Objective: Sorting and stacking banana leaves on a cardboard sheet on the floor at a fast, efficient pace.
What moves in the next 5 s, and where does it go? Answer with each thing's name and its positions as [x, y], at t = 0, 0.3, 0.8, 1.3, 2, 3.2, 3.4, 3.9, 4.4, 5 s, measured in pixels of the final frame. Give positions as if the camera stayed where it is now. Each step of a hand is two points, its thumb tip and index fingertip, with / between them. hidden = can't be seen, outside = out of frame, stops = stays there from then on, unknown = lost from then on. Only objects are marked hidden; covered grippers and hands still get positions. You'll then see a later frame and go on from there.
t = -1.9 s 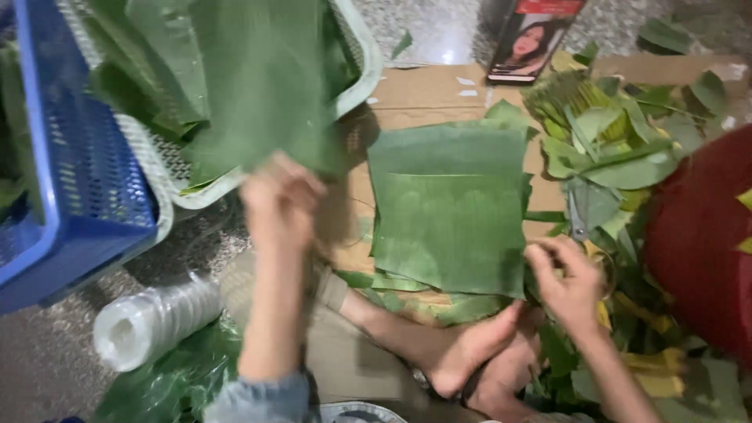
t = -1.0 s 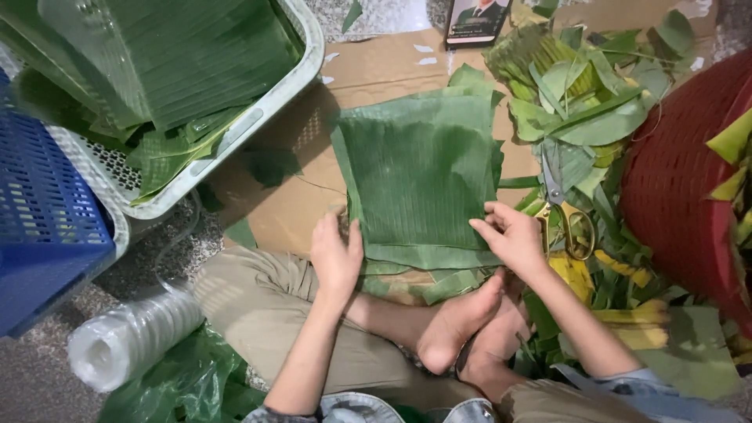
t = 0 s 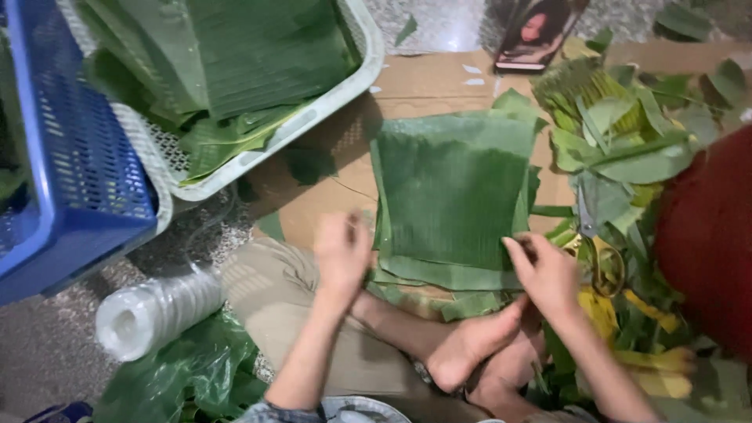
gray-green square banana leaf: [270, 49] [265, 42] [468, 197] [578, 219] [629, 120] [623, 126] [623, 126] [623, 126] [624, 122] [629, 119]
glossy green square banana leaf: hidden hidden [211, 32] [211, 32] [313, 100] [511, 242] [471, 207] [462, 192] stops
left hand: [355, 218]/[354, 226] [241, 97]/[198, 99] [425, 288]/[428, 254] [315, 137]/[320, 100] [237, 127]/[246, 115] [400, 289]/[428, 257] [407, 227]/[401, 228] [436, 218]/[436, 203] [450, 229]/[448, 208] [449, 229]/[448, 209]
right hand: [509, 242]/[522, 240] [527, 238]/[534, 237] [543, 273]/[580, 215] [628, 261]/[653, 258] [644, 217]/[722, 195] [557, 271]/[555, 258] [517, 242]/[512, 233] [502, 227]/[503, 218] [583, 216]/[596, 170] [602, 190]/[599, 172]

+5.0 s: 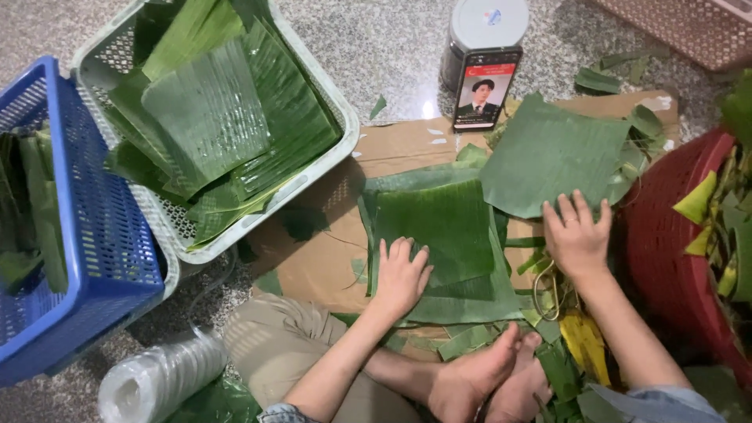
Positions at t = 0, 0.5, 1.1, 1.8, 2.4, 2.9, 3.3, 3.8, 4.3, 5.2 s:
gray-green square banana leaf: [555, 156] [532, 279] [482, 250] [580, 171] [572, 181] [574, 184] [557, 225] [443, 259] [433, 235] [425, 230]
wet ribbed banana leaf: [209, 112] [209, 112] [209, 112] [206, 109] [431, 214] [430, 229] [432, 228] [432, 228] hidden hidden
left hand: [429, 268]/[425, 250] [417, 256]/[415, 241] [415, 274]/[411, 256] [211, 180]/[205, 146] [414, 285]/[425, 260] [413, 307]/[426, 280] [520, 370]/[504, 348] [407, 252]/[394, 244] [381, 253]/[370, 241] [393, 243]/[376, 215]
right hand: [554, 217]/[548, 202] [639, 309]/[634, 276] [564, 255]/[559, 228] [614, 226]/[613, 211] [596, 235]/[593, 228] [596, 237]/[596, 226] [592, 334]/[571, 330] [538, 278]/[513, 256] [488, 233]/[489, 227] [493, 235]/[498, 220]

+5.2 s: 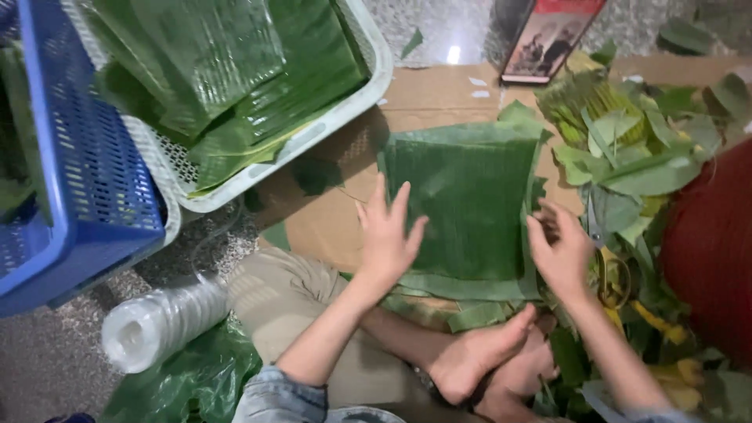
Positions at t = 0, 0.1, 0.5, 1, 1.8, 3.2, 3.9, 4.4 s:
wide pale green banana leaf: [211, 47] [211, 47] [199, 31] [232, 78] [659, 130] stops
banana leaf with pale underside: [308, 71] [308, 71] [308, 71] [308, 71] [275, 54] [416, 149] [464, 174] [469, 176]
light green streaked banana leaf: hidden hidden hidden hidden hidden [272, 66] [272, 66] [270, 48]
left hand: [418, 215]/[404, 183] [352, 180]/[346, 158] [190, 90]/[183, 85] [281, 144]/[275, 135] [260, 113]/[226, 120] [413, 232]/[421, 225] [417, 252]/[428, 231] [265, 101]/[217, 101]
right hand: [531, 220]/[541, 204] [541, 225]/[551, 206] [554, 236]/[560, 219] [547, 251]/[542, 233] [641, 207]/[661, 195] [615, 234]/[633, 212] [585, 239]/[598, 216] [581, 238]/[594, 215]

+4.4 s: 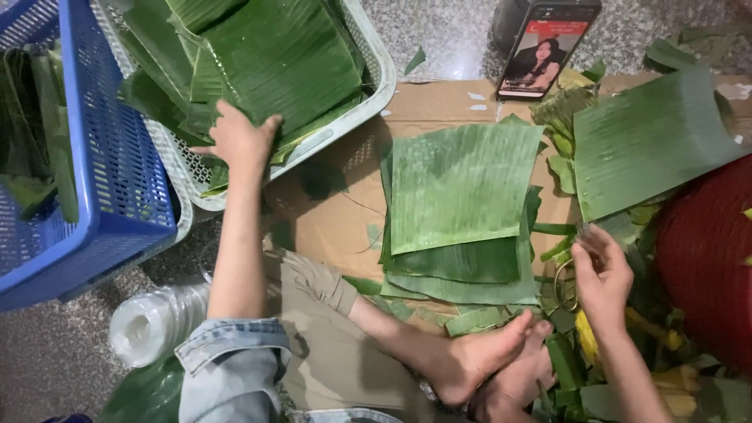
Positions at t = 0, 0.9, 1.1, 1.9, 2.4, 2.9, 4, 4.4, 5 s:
light green streaked banana leaf: [282, 65] [503, 334] [487, 258] [462, 242] [465, 243] [455, 235] stops
bright lime-green curled banana leaf: [206, 12] [206, 12] [206, 12] [206, 12] [206, 12] [206, 12] [206, 12] [206, 12] outside
left hand: [275, 114]/[229, 113] [442, 403]/[436, 373] [426, 274]/[388, 229] [404, 227]/[381, 198] [407, 223]/[392, 203] [279, 134]/[252, 108] [218, 105]/[206, 90] [235, 60]/[224, 48] [242, 41]/[221, 29]
right hand: [578, 251]/[591, 229] [553, 330]/[544, 310] [530, 266]/[541, 299] [514, 236]/[519, 234] [520, 242]/[521, 243] [564, 248]/[561, 248] [568, 253]/[567, 252] [571, 264]/[569, 261] [569, 277]/[567, 273]

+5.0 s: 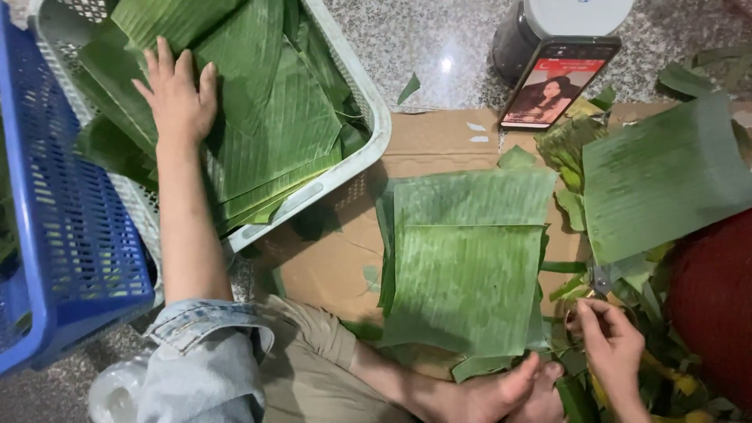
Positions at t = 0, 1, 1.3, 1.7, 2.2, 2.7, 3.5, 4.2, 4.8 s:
bright lime-green curled banana leaf: [176, 20] [573, 331] [525, 351] [484, 279] [470, 254] [469, 256] [481, 315] stops
small tapered green banana leaf: [241, 65] [241, 65] [241, 65] [241, 65] [241, 65] [241, 65] [260, 71] [484, 407] [467, 276]
left hand: [214, 69]/[189, 57] [514, 407]/[524, 394] [501, 367]/[497, 348] [439, 288]/[418, 262] [481, 296]/[492, 259] [494, 311]/[491, 259] [226, 108]/[211, 141] [435, 405]/[460, 400] [392, 227]/[384, 199]
right hand: [583, 312]/[580, 306] [543, 367]/[537, 357] [547, 409]/[537, 357] [531, 313]/[574, 273] [512, 292]/[548, 259] [520, 291]/[545, 258] [547, 301]/[572, 267] [577, 422]/[554, 320] [537, 260]/[539, 255]

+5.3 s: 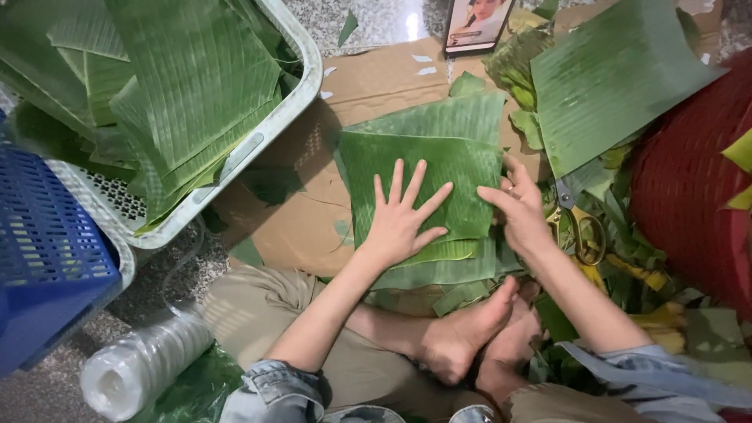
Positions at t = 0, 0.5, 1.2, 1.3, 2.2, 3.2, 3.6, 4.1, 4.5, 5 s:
ribbed banana leaf with angled edge: [197, 76] [197, 76] [197, 76] [197, 76] [197, 76] [143, 89] [433, 220] [422, 198] [422, 196] [440, 225]
left hand: [444, 231]/[451, 187] [447, 241]/[452, 192] [447, 241]/[455, 196] [448, 241]/[454, 195] [431, 212]/[437, 185] [179, 150]/[169, 153] [394, 291]/[390, 273] [401, 247]/[400, 221] [420, 224]/[412, 190] [440, 256]/[429, 240]
right hand: [481, 189]/[499, 155] [494, 185]/[506, 171] [566, 147]/[571, 146] [614, 140]/[622, 133] [468, 272]/[447, 240] [471, 276]/[472, 238] [497, 254]/[500, 262] [484, 236]/[484, 227] [500, 232]/[497, 220] [560, 236]/[568, 219]

